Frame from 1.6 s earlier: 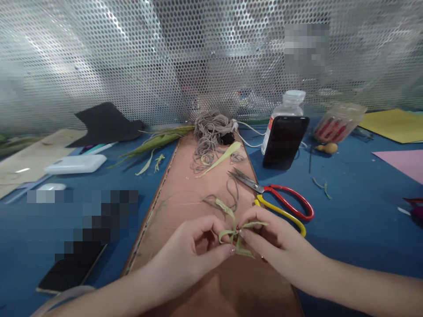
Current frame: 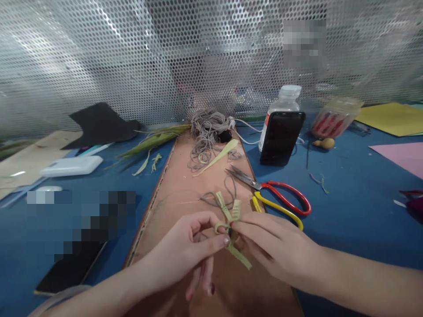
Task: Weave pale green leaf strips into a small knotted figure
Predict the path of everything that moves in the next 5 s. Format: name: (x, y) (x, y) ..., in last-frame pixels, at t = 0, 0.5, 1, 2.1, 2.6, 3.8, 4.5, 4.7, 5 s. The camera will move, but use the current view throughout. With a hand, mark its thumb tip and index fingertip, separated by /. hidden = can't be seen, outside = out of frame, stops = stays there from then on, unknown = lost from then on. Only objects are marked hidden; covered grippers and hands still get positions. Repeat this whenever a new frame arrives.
knotted pale green leaf strips: (229, 229) (230, 229) (230, 231) (228, 235) (228, 241) (227, 238) (225, 233) stops
left hand: (230, 236)/(223, 242) (229, 233)/(223, 239) (230, 241)/(225, 243) (225, 243)/(214, 250) (223, 248)/(216, 256) (230, 248)/(221, 254) (226, 241)/(219, 251) stops
right hand: (250, 237)/(233, 230) (260, 238)/(238, 229) (253, 248)/(239, 243) (246, 237)/(238, 240) (246, 239)/(243, 247) (240, 240)/(227, 235) (239, 233)/(226, 226) stops

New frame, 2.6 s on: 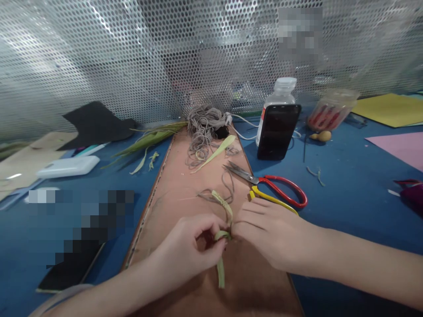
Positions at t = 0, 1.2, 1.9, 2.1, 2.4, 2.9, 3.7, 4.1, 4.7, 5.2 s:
knotted pale green leaf strips: (225, 234) (224, 231) (222, 226) (223, 225) (223, 225) (224, 228) (227, 227) (236, 246) (228, 223) (226, 225)
left hand: (221, 241)/(213, 249) (227, 240)/(218, 247) (223, 234)/(217, 244) (222, 232)/(217, 242) (224, 231)/(220, 243) (224, 234)/(221, 244) (227, 233)/(216, 241) (232, 255)/(220, 266) (228, 229)/(214, 233) (230, 229)/(223, 235)
right hand: (243, 231)/(241, 240) (237, 233)/(223, 228) (236, 226)/(223, 219) (234, 227)/(223, 219) (234, 226)/(222, 221) (232, 228)/(218, 224) (237, 197)/(234, 200) (231, 208)/(232, 225) (239, 215)/(240, 222) (232, 223)/(247, 232)

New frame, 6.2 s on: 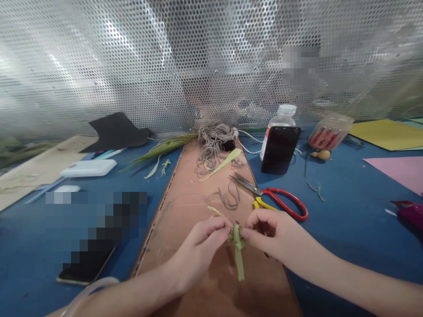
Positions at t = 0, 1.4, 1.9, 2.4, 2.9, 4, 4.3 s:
knotted pale green leaf strips: (237, 236) (233, 239) (227, 230) (228, 228) (226, 220) (231, 206) (232, 202)
left hand: (230, 228)/(233, 244) (220, 227)/(215, 241) (216, 217)/(213, 233) (221, 215)/(220, 230) (217, 208)/(218, 221) (197, 192)/(200, 199) (196, 190)/(201, 197)
right hand: (240, 230)/(250, 238) (248, 268)/(225, 217) (244, 260)/(223, 207) (247, 240)/(222, 210) (247, 239)/(231, 204) (254, 228)/(254, 183) (255, 222)/(256, 177)

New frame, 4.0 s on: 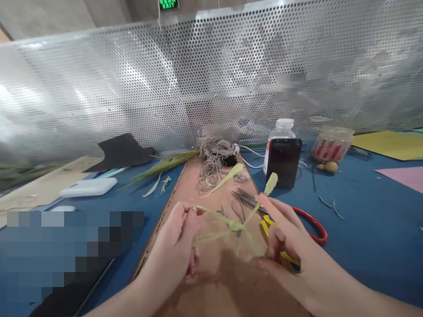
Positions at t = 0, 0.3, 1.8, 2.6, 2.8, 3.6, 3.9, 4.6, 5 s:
knotted pale green leaf strips: (235, 225) (237, 220) (237, 245) (241, 268) (245, 279) (243, 290) (244, 282) (243, 271) (243, 266)
left hand: (196, 209)/(200, 218) (196, 207)/(201, 215) (233, 244)/(238, 257) (233, 266)/(240, 285) (237, 276)/(241, 295) (228, 288)/(229, 302) (224, 288)/(227, 300) (222, 292)/(225, 303) (222, 293)/(224, 304)
right hand: (265, 253)/(259, 197) (265, 245)/(260, 190) (256, 258)/(258, 257) (266, 270)/(261, 277) (271, 287)/(261, 299) (270, 287)/(271, 305) (275, 276)/(276, 294) (262, 249)/(273, 276) (263, 242)/(271, 265)

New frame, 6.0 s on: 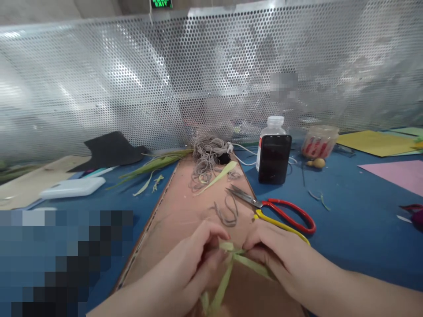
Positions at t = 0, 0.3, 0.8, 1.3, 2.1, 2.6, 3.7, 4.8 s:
knotted pale green leaf strips: (233, 251) (238, 251) (231, 248) (233, 253) (234, 262) (236, 267) (237, 249) (235, 244)
left hand: (222, 250)/(228, 254) (222, 254)/(224, 268) (228, 235)/(228, 255) (232, 245)/(230, 258) (227, 251)/(226, 262) (227, 258)/(228, 267) (227, 252)/(222, 266) (223, 243)/(223, 253)
right hand: (253, 246)/(250, 259) (257, 242)/(249, 256) (244, 251)/(245, 261) (242, 271)/(233, 229) (246, 269)/(236, 254) (244, 257)/(239, 262) (252, 238)/(250, 250) (243, 243)/(239, 229)

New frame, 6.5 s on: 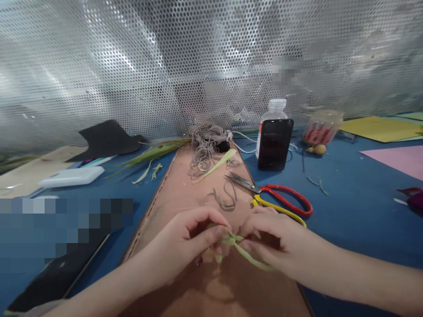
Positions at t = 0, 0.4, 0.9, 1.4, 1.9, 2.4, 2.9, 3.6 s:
knotted pale green leaf strips: (232, 240) (231, 249) (232, 252) (234, 242) (236, 243) (237, 235) (234, 232) (236, 236)
left hand: (227, 230)/(228, 235) (224, 251)/(240, 245) (226, 260)/(236, 255) (228, 236)/(225, 251) (224, 242)/(219, 256) (228, 230)/(225, 245) (220, 228)/(222, 244) (232, 247)/(236, 266)
right hand: (241, 241)/(244, 247) (242, 243)/(253, 256) (247, 246)/(265, 264) (250, 243)/(269, 263) (254, 235)/(266, 252) (250, 240)/(252, 252) (250, 232)/(263, 247) (249, 223)/(250, 235)

